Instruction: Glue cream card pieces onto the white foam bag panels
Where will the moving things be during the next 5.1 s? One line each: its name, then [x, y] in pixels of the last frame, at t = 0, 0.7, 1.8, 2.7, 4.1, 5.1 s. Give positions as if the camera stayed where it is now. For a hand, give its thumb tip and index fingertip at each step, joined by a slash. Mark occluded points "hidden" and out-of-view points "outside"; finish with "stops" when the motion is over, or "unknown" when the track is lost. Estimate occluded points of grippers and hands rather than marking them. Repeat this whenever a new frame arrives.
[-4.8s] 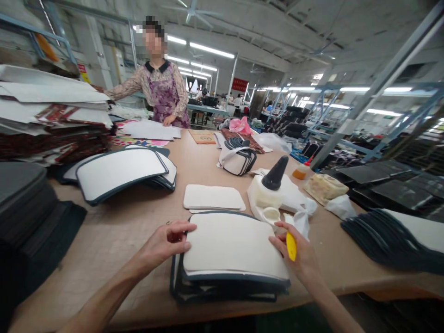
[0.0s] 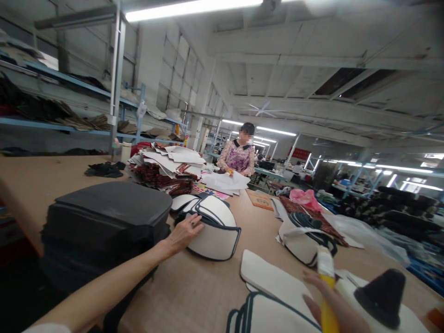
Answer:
yellow-handled glue brush: hidden [276, 250] [289, 267] [235, 232] [371, 256] outside
dark-edged white foam panel: hidden hidden hidden hidden [282, 285] outside
bunch of dark-backed foam panels: [212, 239] [213, 238] [214, 237] [207, 235] [187, 265] [187, 265]
left hand: [195, 230]/[204, 225] [204, 220]/[206, 222] [205, 227]/[206, 224] [199, 235]/[206, 233] [233, 243]/[233, 236] outside

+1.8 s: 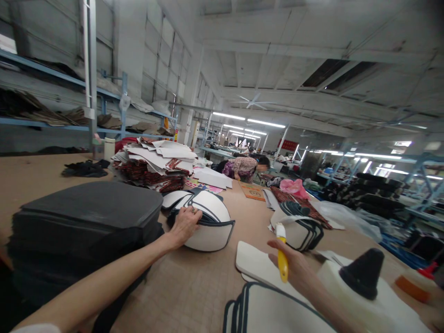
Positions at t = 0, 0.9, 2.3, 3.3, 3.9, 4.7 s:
yellow-handled glue brush: [282, 256] [229, 227] [360, 243] outside outside outside
dark-edged white foam panel: hidden hidden [276, 273] outside outside outside
bunch of dark-backed foam panels: [208, 233] [200, 232] [187, 262] stops
left hand: [198, 224]/[198, 221] [192, 233]/[199, 231] [227, 240]/[227, 233] outside outside outside
right hand: [271, 254]/[268, 247] [219, 230]/[216, 224] [324, 235]/[319, 216] outside [382, 319]/outside outside

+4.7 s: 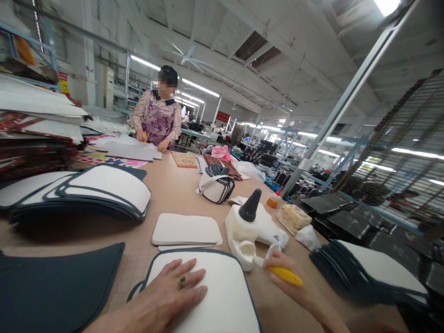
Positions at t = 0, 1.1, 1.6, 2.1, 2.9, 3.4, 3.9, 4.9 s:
yellow-handled glue brush: [283, 274] [189, 201] [215, 209] [216, 215] [268, 246] [273, 270] [211, 221] [214, 226]
left hand: [182, 321]/[213, 298] [161, 243]/[162, 249] [160, 240]/[159, 246] unknown
right hand: [271, 272]/[265, 271] [180, 204]/[181, 207] [208, 211]/[209, 214] [208, 220]/[210, 224] [246, 250]/[249, 255] [251, 277]/[253, 281] [199, 223]/[196, 221] [206, 229]/[203, 227]

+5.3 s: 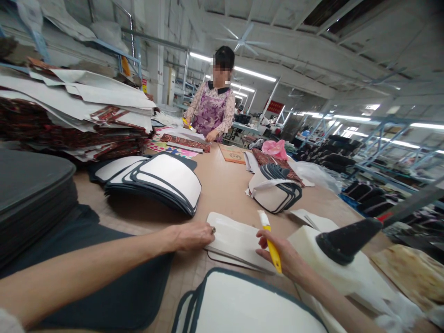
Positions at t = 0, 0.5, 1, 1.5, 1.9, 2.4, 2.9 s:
yellow-handled glue brush: [271, 245] [272, 247] [334, 218] outside outside outside outside
cream card piece: [238, 240] [240, 240] [261, 194] outside outside outside outside
left hand: [205, 237]/[206, 245] [208, 238]/[212, 242] [219, 173]/[221, 163] [225, 303]/[231, 270] outside/[223, 299] outside/[224, 303] [211, 316]/[217, 288]
right hand: [259, 250]/[256, 240] [259, 249]/[256, 239] [305, 215]/[310, 198] outside/[403, 330] outside outside outside

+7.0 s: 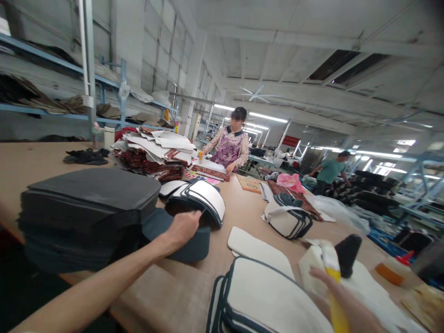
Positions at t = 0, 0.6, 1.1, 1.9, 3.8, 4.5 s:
yellow-handled glue brush: [336, 296] [288, 181] outside [298, 227] [277, 249] [282, 276]
dark-edged white foam panel: [166, 228] [240, 181] [289, 288] [271, 266] stops
left hand: [196, 220]/[198, 218] [212, 178]/[214, 155] [249, 266]/[242, 235] [234, 250]/[240, 253] [258, 309]/[270, 310] [242, 261]/[249, 264]
right hand: [307, 276]/[301, 258] [259, 181]/[262, 157] [349, 309]/[360, 298] [285, 219]/[281, 226] [265, 245]/[269, 256] [270, 270]/[270, 282]

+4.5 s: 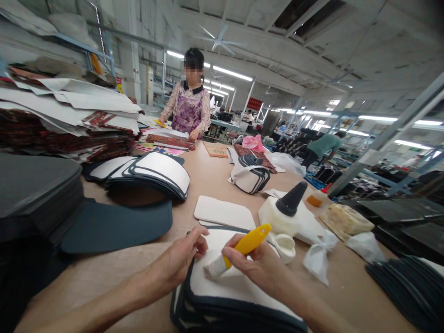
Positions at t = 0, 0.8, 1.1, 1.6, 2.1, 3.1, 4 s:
yellow-handled glue brush: [241, 250] [290, 217] [283, 215] [265, 212] [313, 205] [319, 254] [317, 262]
cream card piece: [225, 212] [224, 210] [227, 213] [227, 212] [245, 199] [256, 269] [241, 264]
left hand: [201, 241]/[209, 240] [199, 214]/[204, 209] [200, 215]/[201, 213] [201, 198]/[204, 200] unknown
right hand: [228, 248]/[229, 259] [275, 205]/[265, 203] [267, 204]/[261, 202] [251, 210]/[251, 199] [283, 203]/[287, 185] [290, 246]/[298, 234] [292, 253]/[295, 240]

